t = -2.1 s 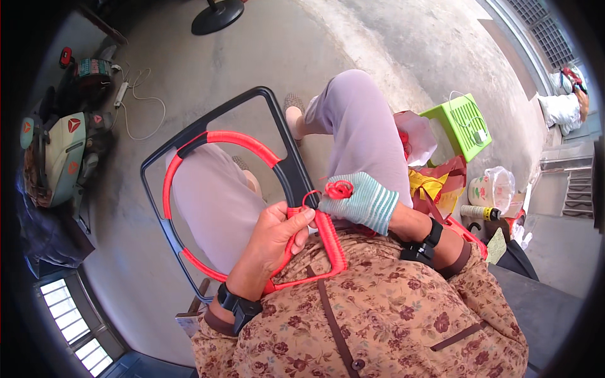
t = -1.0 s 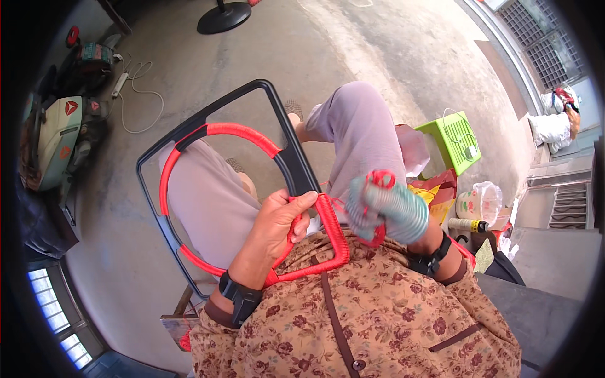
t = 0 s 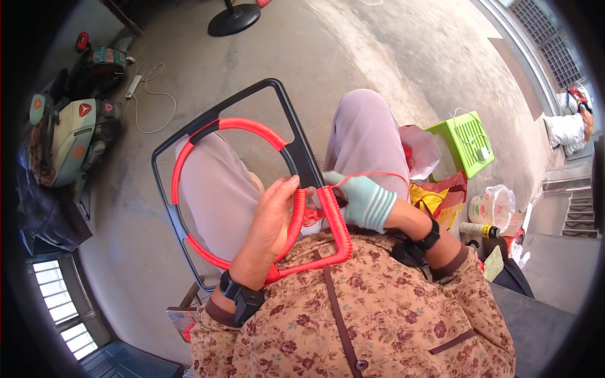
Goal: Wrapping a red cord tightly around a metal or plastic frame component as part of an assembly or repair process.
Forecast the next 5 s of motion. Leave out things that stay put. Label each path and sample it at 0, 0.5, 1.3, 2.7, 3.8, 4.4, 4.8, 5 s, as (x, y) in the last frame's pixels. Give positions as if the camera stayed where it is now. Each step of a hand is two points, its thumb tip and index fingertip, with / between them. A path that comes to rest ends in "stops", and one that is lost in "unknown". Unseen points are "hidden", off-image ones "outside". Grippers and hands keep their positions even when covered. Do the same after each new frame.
bundle of red cord: (314, 212) (319, 202) (348, 192) (365, 169) (289, 140) (283, 155) (446, 163) (446, 159)
left hand: (295, 179)/(304, 185) (302, 183)/(308, 189) (294, 184)/(297, 181) (292, 182)/(296, 188) (271, 175)/(287, 171) (289, 181)/(297, 177) (292, 190)/(298, 195) (291, 185)/(297, 184)
right hand: (326, 223)/(310, 188) (338, 172)/(333, 146) (361, 192)/(353, 181) (362, 148)/(366, 169) (304, 183)/(290, 171) (311, 190)/(308, 190) (466, 132)/(448, 134) (452, 132)/(433, 132)

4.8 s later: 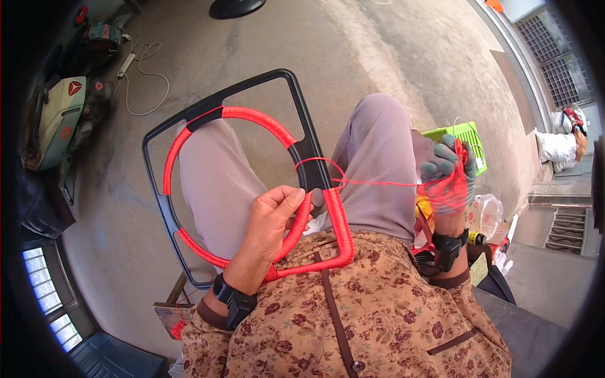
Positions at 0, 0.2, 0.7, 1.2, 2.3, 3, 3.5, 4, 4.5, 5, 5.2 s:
bundle of red cord: (454, 176) (452, 171) (374, 173) (379, 169) (367, 175) (358, 200) (279, 183) (353, 175) (375, 171) (366, 159) (366, 164)
left hand: (300, 191)/(304, 197) (299, 186)/(304, 185) (298, 191)/(298, 185) (302, 192)/(297, 184) (298, 189)/(300, 196) (286, 179)/(293, 178) (274, 184)/(270, 176) (284, 185)/(284, 188) (294, 184)/(294, 181) (295, 187)/(297, 189) (295, 186)/(298, 190)
right hand: (475, 149)/(460, 149) (460, 146)/(442, 143) (354, 170)/(350, 179) (373, 143)/(368, 166) (356, 162)/(348, 171) (367, 212)/(354, 192) (326, 165)/(328, 125) (376, 177)/(364, 166) (363, 165)/(349, 167) (367, 138)/(357, 159) (366, 143)/(359, 165)

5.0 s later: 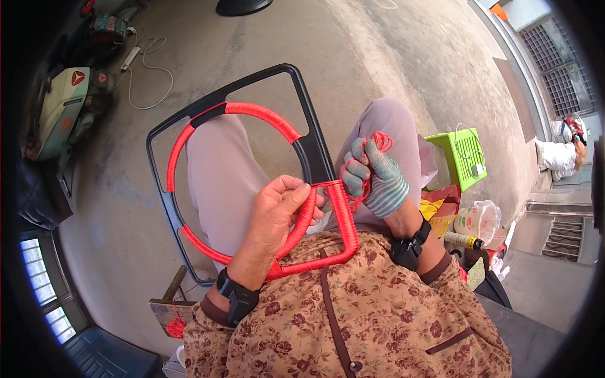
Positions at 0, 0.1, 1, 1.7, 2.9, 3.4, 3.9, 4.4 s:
bundle of red cord: (373, 159) (374, 164) (289, 184) (364, 141) (379, 162) (376, 160) (396, 157) (434, 151)
left hand: (303, 184)/(304, 186) (302, 184)/(304, 188) (275, 165)/(297, 165) (299, 179)/(304, 178) (302, 181)/(305, 179) (302, 181)/(303, 181) (298, 178)/(300, 183) (294, 178)/(299, 176)
right hand: (375, 138)/(365, 159) (374, 143)/(366, 165) (330, 169)/(316, 147) (388, 155)/(379, 155) (369, 152)/(348, 147) (363, 156)/(354, 161) (393, 133)/(383, 143) (432, 149)/(426, 145)

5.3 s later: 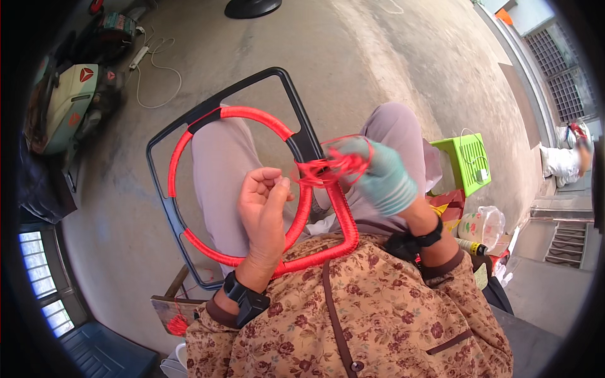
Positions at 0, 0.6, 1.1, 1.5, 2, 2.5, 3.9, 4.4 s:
black frame with red-wrapped ring: (248, 177) (249, 174) (249, 174) (251, 174) (252, 173) (245, 176) (247, 173) (258, 170)
bundle of red cord: (333, 166) (414, 159) (375, 154) (375, 161) (317, 150) (288, 160) (422, 157) (462, 158)
left hand: (284, 180)/(281, 173) (305, 177)/(306, 172) (307, 181)/(306, 183) (306, 180)/(306, 185) (277, 162)/(301, 165) (297, 178)/(300, 175) (304, 178)/(303, 182) (319, 179)/(319, 184)
right hand: (344, 170)/(334, 156) (408, 140)/(396, 138) (373, 144)/(368, 164) (377, 140)/(372, 158) (347, 156)/(341, 130) (323, 177)/(317, 176) (434, 130)/(426, 134) (478, 144)/(472, 142)

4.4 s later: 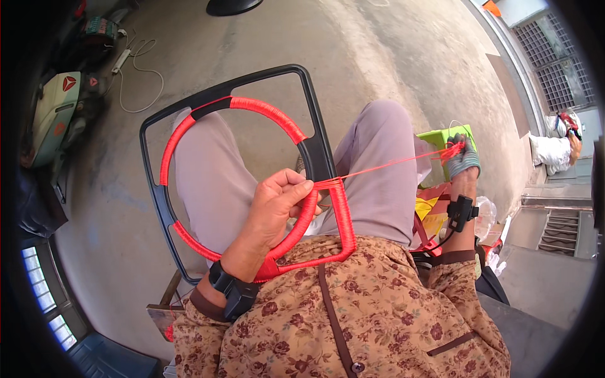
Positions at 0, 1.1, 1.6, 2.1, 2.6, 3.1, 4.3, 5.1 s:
black frame with red-wrapped ring: (244, 173) (230, 177) stops
bundle of red cord: (452, 151) (277, 171) (370, 145) (416, 160) (391, 98) (271, 153) (367, 141) (356, 160)
left hand: (307, 180)/(307, 185) (275, 172)/(274, 166) (295, 178)/(297, 183) (284, 172)/(287, 173) (270, 162)/(287, 168) (279, 175)/(280, 167) (286, 172)/(294, 160) (287, 171)/(287, 171)
right hand: (468, 136)/(462, 135) (315, 156)/(314, 125) (378, 139)/(375, 135) (421, 136)/(411, 139) (381, 117)/(378, 104) (317, 144)/(314, 141) (392, 116)/(373, 117) (353, 145)/(347, 145)

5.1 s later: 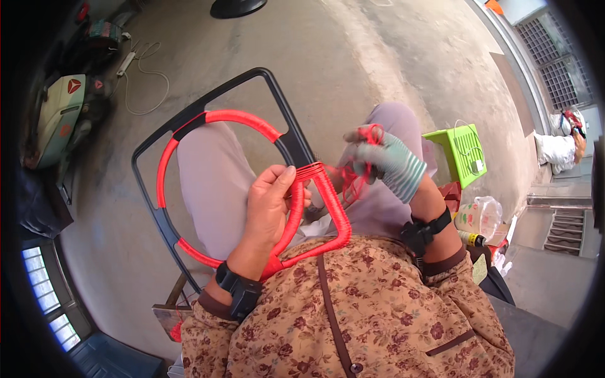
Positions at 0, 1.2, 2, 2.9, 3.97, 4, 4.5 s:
bundle of red cord: (361, 161) (356, 167) (312, 180) (322, 182) (445, 139) (449, 138) (332, 194)
left hand: (293, 172)/(293, 173) (288, 170)/(286, 156) (316, 189)/(313, 187) (322, 196)/(316, 194) (287, 173)/(299, 183) (286, 173)/(298, 183) (285, 185)/(290, 182)
right hand: (358, 146)/(352, 146) (371, 161)/(361, 154) (335, 185)/(329, 167) (350, 171)/(349, 165) (461, 131)/(457, 132) (464, 133)/(461, 133) (336, 199)/(333, 192)

